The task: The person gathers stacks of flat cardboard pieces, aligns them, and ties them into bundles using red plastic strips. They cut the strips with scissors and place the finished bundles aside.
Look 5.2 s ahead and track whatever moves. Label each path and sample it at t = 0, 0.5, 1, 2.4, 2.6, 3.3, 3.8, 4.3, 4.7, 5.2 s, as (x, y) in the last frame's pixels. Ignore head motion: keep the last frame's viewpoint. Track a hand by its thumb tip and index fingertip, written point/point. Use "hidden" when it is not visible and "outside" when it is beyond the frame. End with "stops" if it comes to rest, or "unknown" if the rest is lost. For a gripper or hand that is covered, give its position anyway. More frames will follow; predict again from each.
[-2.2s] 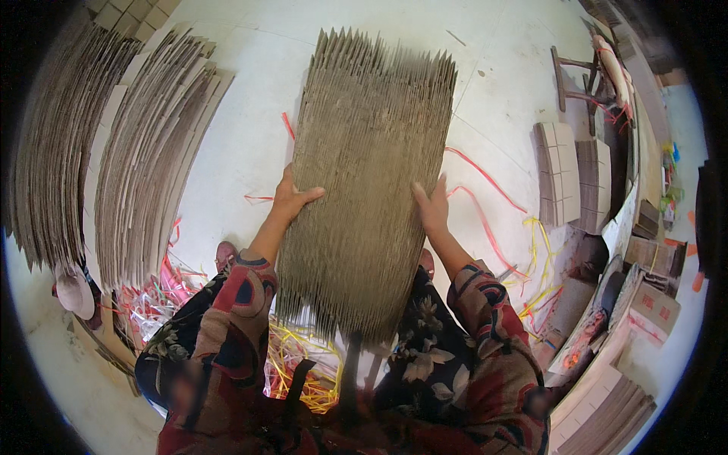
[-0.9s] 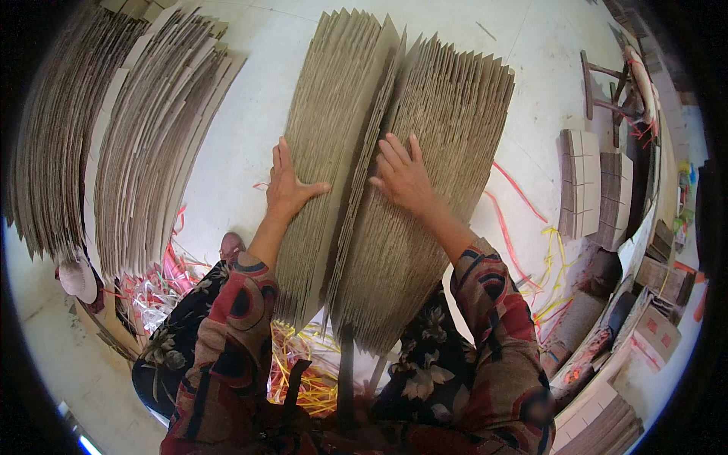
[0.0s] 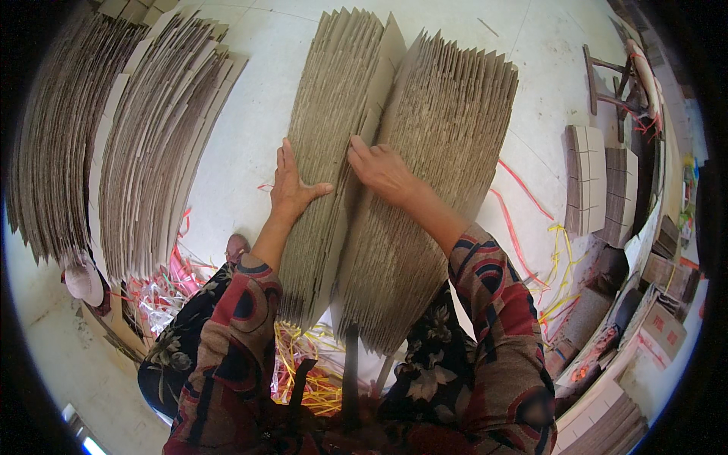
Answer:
large stack of flat cardboard pieces: (389, 182) (388, 185) (387, 183) (379, 185) (371, 184) (385, 130) (398, 81) (402, 78) (403, 92) (391, 108)
left hand: (330, 190)/(282, 141) (329, 189)/(282, 141) (330, 188)/(283, 139) (326, 192)/(321, 171) (312, 194)/(308, 170) unknown
right hand: (368, 169)/(355, 151) (369, 170)/(356, 161) (358, 198)/(345, 170) (424, 203)/(427, 185) (423, 204)/(426, 182) unknown

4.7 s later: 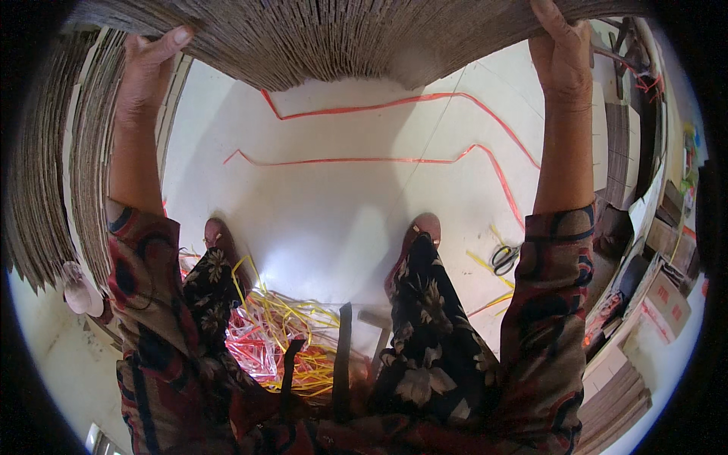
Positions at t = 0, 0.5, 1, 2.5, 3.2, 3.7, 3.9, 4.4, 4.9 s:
large stack of flat cardboard pieces: (353, 34) (323, 51) (356, 142) (356, 148) (354, 150) stops

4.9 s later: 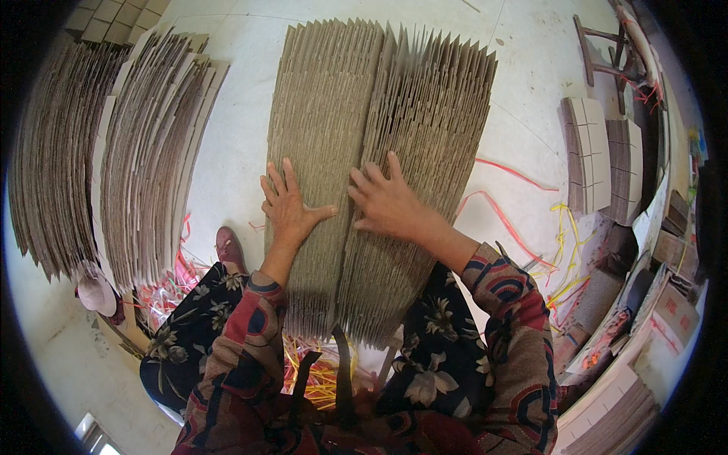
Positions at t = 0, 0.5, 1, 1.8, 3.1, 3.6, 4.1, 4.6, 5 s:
right hand: (360, 221)/(356, 187) (362, 243)/(358, 194) (497, 88)/(516, 82) (483, 72)/(499, 63) (450, 66)/(471, 68) (428, 60)/(459, 63) (443, 66)/(410, 44) (432, 64)/(412, 48) (420, 65)/(387, 49)

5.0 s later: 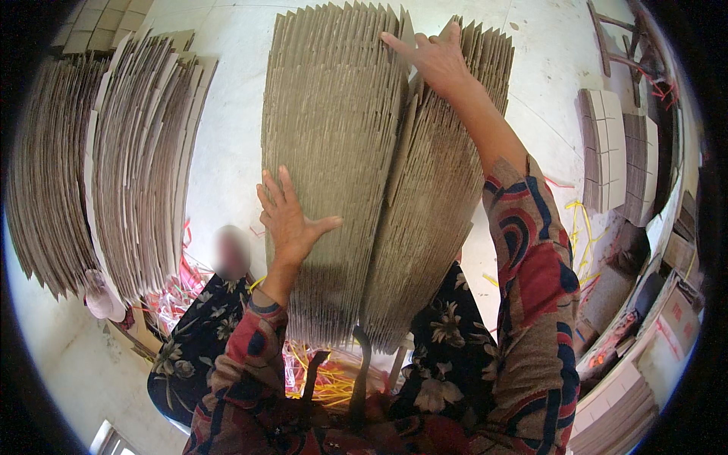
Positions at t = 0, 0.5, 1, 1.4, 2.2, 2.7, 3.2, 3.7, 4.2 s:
large stack of flat cardboard pieces: (373, 176) (376, 173) (379, 172) (382, 174) (397, 183) (393, 183) (396, 184) (390, 184) (385, 174)
small stack of flat cardboard pieces: hidden hidden hidden hidden (315, 122) (310, 128) (297, 144) (287, 152) (293, 147)
left hand: (339, 223)/(282, 168) (337, 221)/(286, 167) (336, 223)/(283, 167) (338, 220)/(287, 168) (323, 210)/(291, 170) (321, 209)/(294, 170) (286, 195)/(257, 171) (317, 207)/(263, 175) (306, 206)/(256, 176)
right hand: (431, 52)/(392, 35) (425, 42)/(398, 25) (417, 46)/(397, 32) (409, 45)/(385, 31) (406, 48)/(392, 36) (382, 48)/(356, 36) (383, 51)/(380, 48) (354, 97)/(331, 73) (334, 222)/(331, 188)

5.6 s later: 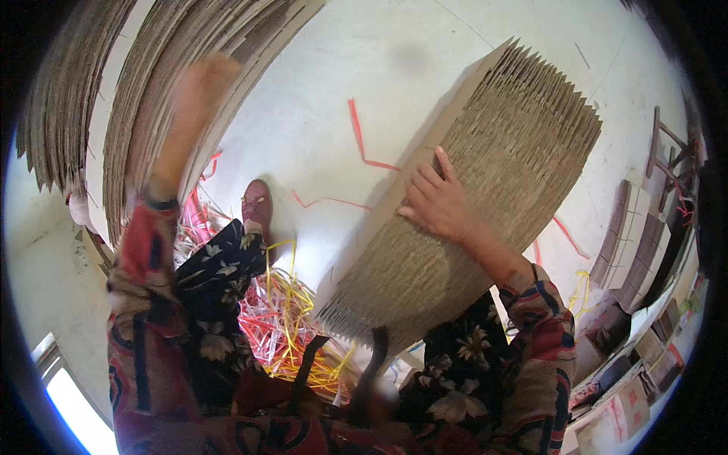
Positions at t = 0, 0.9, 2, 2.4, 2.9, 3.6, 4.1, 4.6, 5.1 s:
large stack of flat cardboard pieces: (466, 199) (481, 190) (477, 216) stops
red plastic strip: (381, 165) (419, 112) (573, 214) (551, 219) (531, 207) (566, 229) (562, 223) (563, 238) (574, 230)
left hand: (238, 77)/(224, 72) (398, 69)/(398, 73) (539, 222)/(548, 221) (530, 217)/(534, 216) (531, 214)/(534, 211) (539, 215)/(542, 214) (548, 218)/(550, 217) (542, 187)/(531, 184) (534, 195)/(532, 189)
right hand: (402, 209)/(412, 184) (402, 216)/(412, 191) (498, 249)/(507, 237) (509, 235)/(515, 226) (524, 224)/(523, 223) (572, 224)/(569, 210) (535, 213)/(530, 207) (534, 223)/(531, 217) (545, 206)/(548, 202)

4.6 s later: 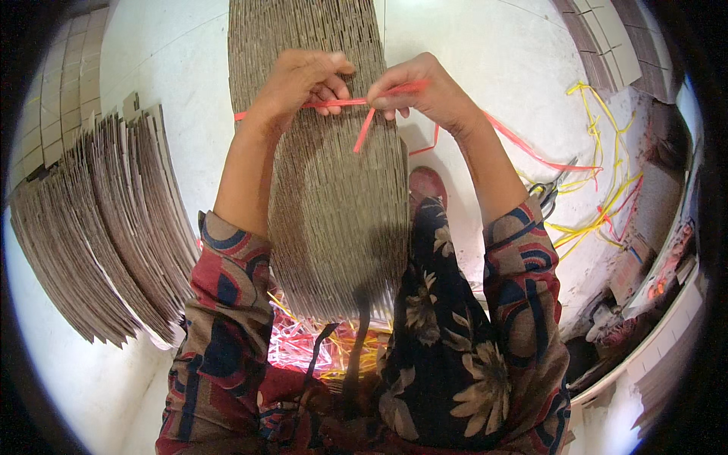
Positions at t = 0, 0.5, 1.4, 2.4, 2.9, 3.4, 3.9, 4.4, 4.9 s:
red plastic strip: (336, 104) (354, 73) (366, 85) (355, 89) (357, 92) (349, 93) (269, 106) (344, 79) (341, 99)
left hand: (342, 60)/(349, 65) (351, 74)/(353, 68) (360, 57)/(347, 79) (341, 74)/(328, 94) (340, 75)/(327, 95) (329, 64)/(319, 88) (409, 57)/(395, 57) (338, 83)/(336, 71) (338, 77)/(349, 71)
right hand: (379, 98)/(371, 97) (375, 69)/(375, 62) (397, 38)/(405, 65) (415, 118)/(421, 121) (387, 76)/(387, 89) (380, 59)/(388, 84) (367, 81)/(364, 84) (366, 77)/(353, 75) (358, 85)/(359, 78)

